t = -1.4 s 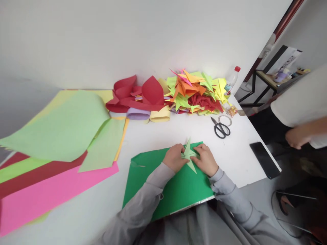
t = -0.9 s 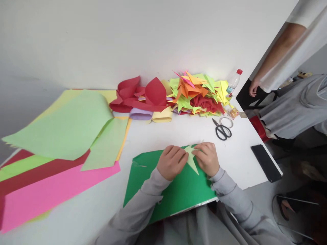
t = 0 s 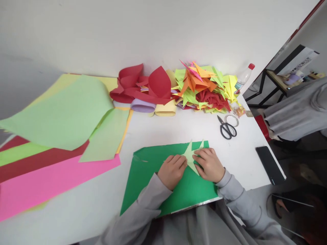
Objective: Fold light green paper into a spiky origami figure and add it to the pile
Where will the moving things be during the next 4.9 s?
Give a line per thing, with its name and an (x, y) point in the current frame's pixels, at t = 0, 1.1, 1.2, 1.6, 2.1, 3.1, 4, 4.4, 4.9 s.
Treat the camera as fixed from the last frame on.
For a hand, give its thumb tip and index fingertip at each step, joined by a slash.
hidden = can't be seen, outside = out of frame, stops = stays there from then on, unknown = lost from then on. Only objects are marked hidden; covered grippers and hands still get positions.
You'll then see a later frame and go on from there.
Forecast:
light green origami figure: (190, 156) (190, 149) (190, 150) (189, 152) (188, 151) (189, 149) (187, 152) stops
left hand: (186, 163)/(188, 164) (186, 153)/(183, 157) (186, 153)/(182, 156) (184, 152)/(178, 155) (182, 153)/(176, 156) (190, 165)/(194, 157) (192, 171)/(185, 156) (183, 173)/(176, 155) (174, 172)/(163, 156)
right hand: (195, 165)/(191, 158) (189, 152)/(193, 155) (189, 151)/(193, 154) (189, 152)/(194, 152) (189, 152)/(193, 151) (188, 151)/(194, 151) (188, 151)/(189, 152) stops

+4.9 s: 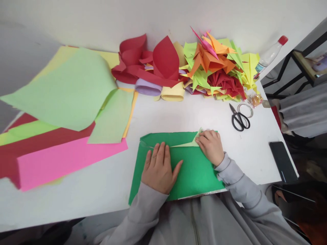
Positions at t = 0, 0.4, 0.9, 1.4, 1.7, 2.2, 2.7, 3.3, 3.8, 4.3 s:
left hand: (181, 161)/(171, 143) (196, 165)/(188, 147) (195, 164)/(186, 147) (194, 165)/(187, 146) (194, 165)/(187, 146) (197, 164)/(190, 147) (199, 160)/(195, 144) (198, 160)/(193, 145) (199, 160)/(196, 144) (199, 159)/(197, 144)
right hand: (196, 140)/(197, 141) (196, 140)/(197, 140) (196, 140)/(197, 141) (194, 143)/(196, 140) (194, 142)/(197, 141) (194, 142)/(197, 138) (195, 141)/(199, 133) stops

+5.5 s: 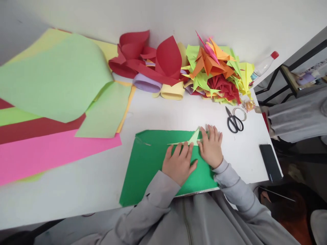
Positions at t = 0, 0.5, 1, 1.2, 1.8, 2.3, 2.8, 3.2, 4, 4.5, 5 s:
light green origami figure: (194, 139) (191, 141) (190, 141) (190, 141) (194, 137) (193, 131) (190, 133) (191, 135) (191, 135) (188, 136) (188, 137)
left hand: (195, 158)/(193, 144) (194, 159)/(188, 144) (189, 159)/(179, 143) (177, 157)/(163, 140) (190, 142)/(189, 143) (184, 127)/(176, 105) (193, 133)/(191, 131) (190, 133)/(190, 132) (192, 135)/(190, 134) (185, 128)/(186, 131) (176, 122)/(175, 125)
right hand: (200, 141)/(201, 128) (193, 145)/(191, 143) (193, 145)/(192, 144) (193, 145)/(192, 144) (192, 144)/(192, 143) (197, 131)/(194, 135) (193, 133)/(191, 137) (194, 135)/(196, 143) (192, 136)/(193, 142) (192, 137)/(194, 146) (193, 136)/(196, 146)

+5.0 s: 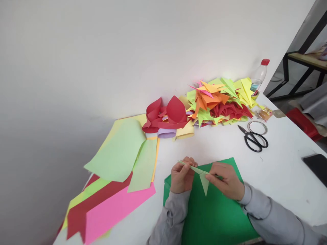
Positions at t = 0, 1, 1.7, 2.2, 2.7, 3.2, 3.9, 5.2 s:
left hand: (188, 164)/(190, 167) (182, 163)/(181, 167) (171, 160)/(176, 161) (173, 158)/(175, 163) (181, 160)/(182, 164) (179, 158)/(181, 162) (180, 158)/(182, 162) (198, 167)/(199, 166)

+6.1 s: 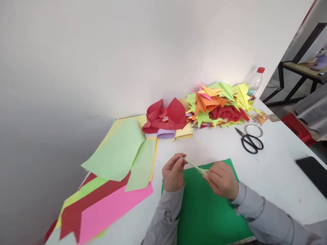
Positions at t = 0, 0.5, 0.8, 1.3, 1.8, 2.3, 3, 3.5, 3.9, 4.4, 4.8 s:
left hand: (181, 158)/(182, 157) (180, 160)/(182, 160) (179, 161)/(180, 162) (173, 159)/(176, 159) (177, 159)/(178, 162) (175, 158)/(184, 156) (200, 169)/(201, 171) (202, 171)/(203, 173) (201, 170)/(201, 171) (198, 164)/(196, 170) (199, 164)/(197, 169)
right hand: (205, 174)/(208, 181) (204, 173)/(207, 177) (204, 174)/(207, 177) (204, 175)/(207, 179) (204, 174)/(207, 181) (204, 170)/(209, 180) (202, 174)/(208, 179) (202, 172)/(207, 180) (205, 170)/(211, 178) (203, 169)/(209, 176) (203, 168)/(207, 174)

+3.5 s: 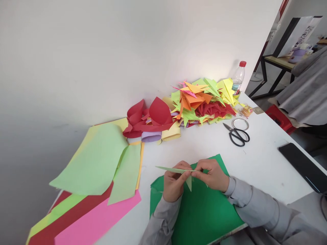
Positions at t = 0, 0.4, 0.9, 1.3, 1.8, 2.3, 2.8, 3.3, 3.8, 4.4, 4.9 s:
light green origami figure: (189, 173) (188, 172) (186, 170) (187, 170) (192, 163) (197, 166) (198, 165) (203, 165) (200, 171) (191, 164) (186, 161)
left hand: (190, 171)/(191, 173) (189, 171)/(189, 171) (185, 164)/(185, 170) (186, 164)/(185, 170) (195, 167)/(193, 173) (193, 167)/(192, 169) (195, 168)/(195, 169) (184, 165)/(195, 166) (188, 166)/(193, 164) (184, 166)/(187, 161) (186, 163)/(183, 160)
right hand: (190, 172)/(196, 179) (192, 170)/(200, 176) (191, 169)/(198, 174) (190, 168)/(196, 173) (192, 163)/(197, 167) (195, 161)/(199, 164) (197, 158)/(202, 162) (200, 157)/(203, 161) (197, 156)/(193, 171) (196, 160)/(195, 169) (197, 164)/(195, 163)

